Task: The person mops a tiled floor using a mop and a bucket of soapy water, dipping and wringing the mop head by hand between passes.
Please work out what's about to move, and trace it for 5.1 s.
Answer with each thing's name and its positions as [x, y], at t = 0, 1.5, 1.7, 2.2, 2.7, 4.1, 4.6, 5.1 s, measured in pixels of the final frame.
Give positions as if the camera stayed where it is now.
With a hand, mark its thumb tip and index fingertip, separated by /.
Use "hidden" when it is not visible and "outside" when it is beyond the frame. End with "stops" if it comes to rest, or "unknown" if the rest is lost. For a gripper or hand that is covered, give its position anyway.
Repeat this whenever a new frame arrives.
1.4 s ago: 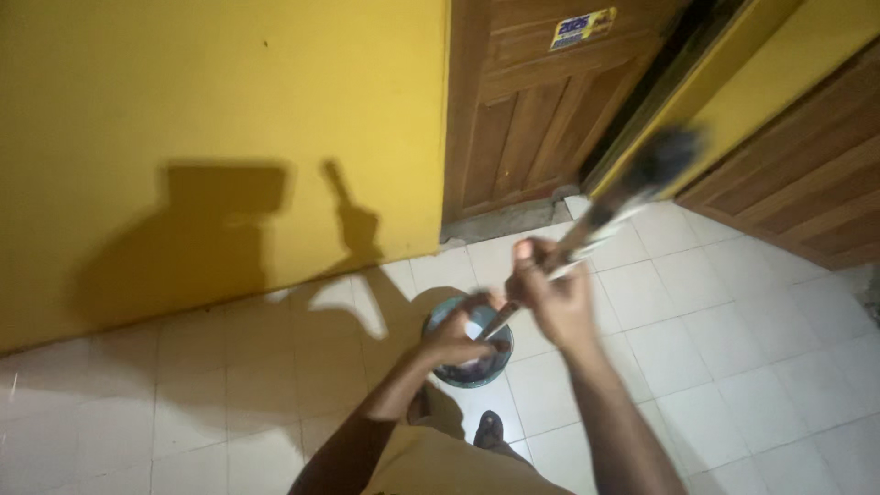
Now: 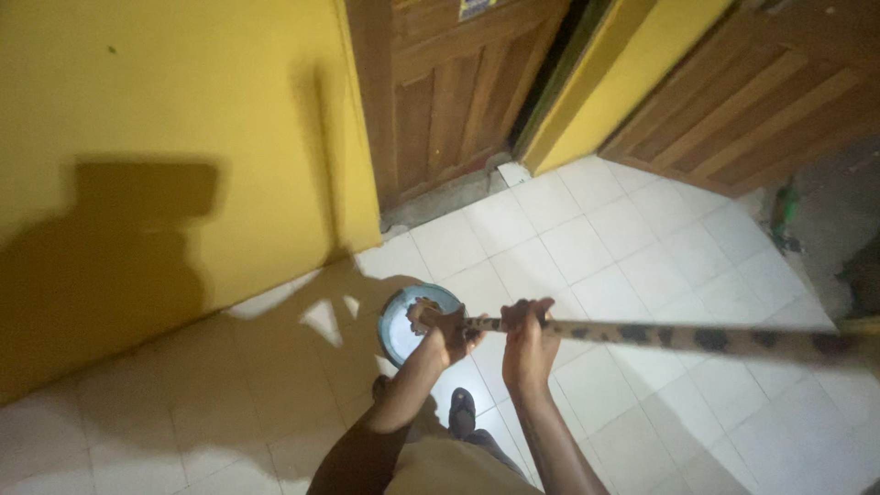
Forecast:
string mop with patterned handle: [550, 329] [456, 337] [457, 350] [453, 362] [446, 366] [447, 352] [444, 346] [438, 342]
left hand: [463, 306]/[473, 315] [420, 309]/[462, 318] [441, 320]/[458, 310] [447, 332]/[461, 330] [439, 354]/[458, 356] [422, 348]/[452, 352] [415, 324]/[450, 328] [423, 314]/[446, 315]
right hand: [543, 298]/[529, 317] [463, 358]/[472, 330] [467, 374]/[477, 343] [469, 318]/[434, 313] [449, 293]/[425, 297] [474, 281]/[435, 263] [417, 295]/[407, 285] [407, 293]/[405, 285]

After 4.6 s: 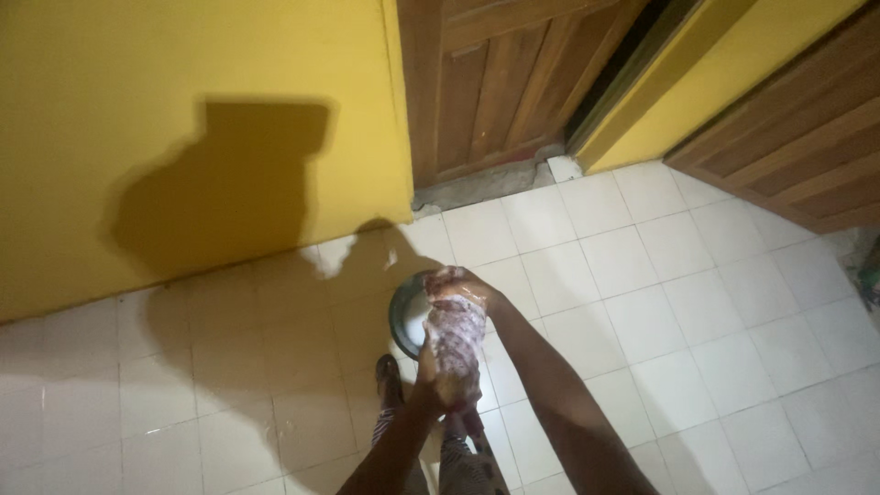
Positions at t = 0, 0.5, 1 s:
left hand: [429, 330]/[464, 340] [439, 319]/[463, 323] [439, 316]/[457, 317]
right hand: [436, 299]/[428, 285] [427, 292]/[427, 282] [424, 282]/[429, 277]

